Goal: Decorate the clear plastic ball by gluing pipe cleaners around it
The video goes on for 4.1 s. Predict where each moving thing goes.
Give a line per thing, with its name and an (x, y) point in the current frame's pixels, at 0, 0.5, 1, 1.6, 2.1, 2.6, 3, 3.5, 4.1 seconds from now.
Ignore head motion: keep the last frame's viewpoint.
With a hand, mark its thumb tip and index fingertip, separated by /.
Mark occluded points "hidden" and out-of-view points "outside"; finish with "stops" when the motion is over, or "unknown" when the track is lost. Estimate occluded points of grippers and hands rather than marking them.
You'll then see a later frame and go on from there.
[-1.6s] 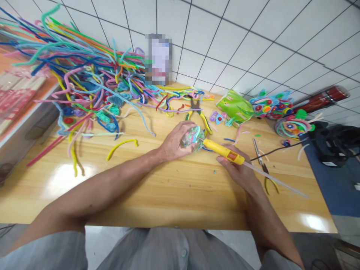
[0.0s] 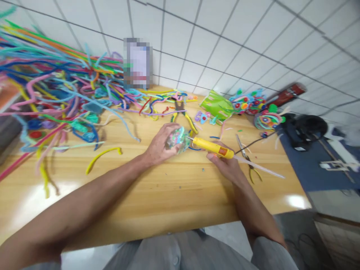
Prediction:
yellow hot glue gun: (215, 149) (247, 151) (272, 153) stops

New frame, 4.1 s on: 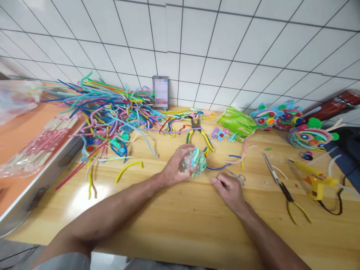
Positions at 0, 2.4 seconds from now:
left hand: (195, 169)/(196, 149) (177, 139)/(177, 134)
right hand: (212, 176)/(224, 190) (124, 161)/(130, 164)

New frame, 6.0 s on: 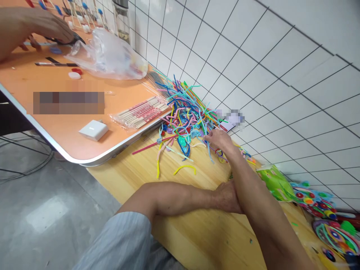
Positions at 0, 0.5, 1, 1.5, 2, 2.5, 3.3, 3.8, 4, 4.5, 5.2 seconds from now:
clear plastic ball with iridescent filling: hidden hidden (245, 198) (246, 202) (250, 203) stops
long light blue pipe cleaner: hidden (211, 106) outside (349, 223) (318, 219) (309, 217) (312, 192) (290, 203) (301, 212) (290, 211) (339, 237)
left hand: (262, 211)/(266, 183) (255, 213)/(258, 188) (245, 206)/(252, 192) (245, 206)/(254, 195) (250, 211)/(255, 195) (247, 207)/(253, 193) (247, 209)/(257, 197) (247, 210)/(258, 198) (245, 208)/(258, 198) (247, 209)/(258, 198) (248, 210)/(259, 199)
right hand: (205, 136)/(208, 139) (214, 130)/(214, 134) (334, 203)/(316, 198) (307, 224)/(291, 223) (295, 222)/(280, 216) (287, 228)/(281, 218) (290, 205)/(277, 205) (268, 203)/(269, 201) (265, 205)/(267, 200) (257, 207)/(257, 204) (257, 209)/(262, 207)

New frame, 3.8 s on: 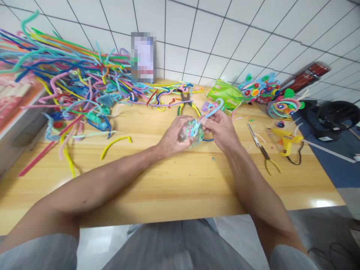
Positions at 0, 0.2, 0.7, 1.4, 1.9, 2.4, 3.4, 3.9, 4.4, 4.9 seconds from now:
long light blue pipe cleaner: (218, 103) (229, 105) (221, 111) (260, 103) (236, 107) (234, 105) (217, 93) (221, 99) (234, 109) (229, 112)
right hand: (198, 120)/(205, 116) (199, 123)/(204, 117) (193, 130)/(198, 127) (194, 131)/(201, 127) (195, 131)/(203, 127) (196, 131)/(201, 125) (197, 133)/(195, 119) (196, 129)/(195, 124) (194, 127)/(197, 126) (195, 126)/(198, 124)

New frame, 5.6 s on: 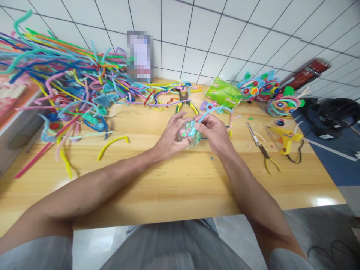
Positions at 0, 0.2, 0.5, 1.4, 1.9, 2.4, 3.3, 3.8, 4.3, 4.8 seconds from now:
long light blue pipe cleaner: (218, 108) (218, 107) (221, 103) (207, 105) (207, 106) (206, 104) (224, 100) (216, 106) (215, 105) (224, 99)

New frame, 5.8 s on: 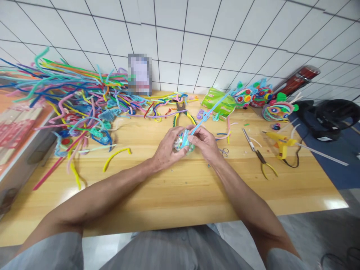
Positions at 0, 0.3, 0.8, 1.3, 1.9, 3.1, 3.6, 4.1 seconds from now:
long light blue pipe cleaner: (211, 110) (206, 108) (214, 111) (210, 112) (208, 111) (209, 112) (212, 113) (197, 112)
right hand: (186, 137)/(188, 135) (186, 138)/(187, 133) (188, 136)/(189, 133) (187, 137)/(187, 132) (188, 137)/(189, 133) (189, 137)/(190, 134) (191, 133)/(190, 131) (193, 125)/(193, 126)

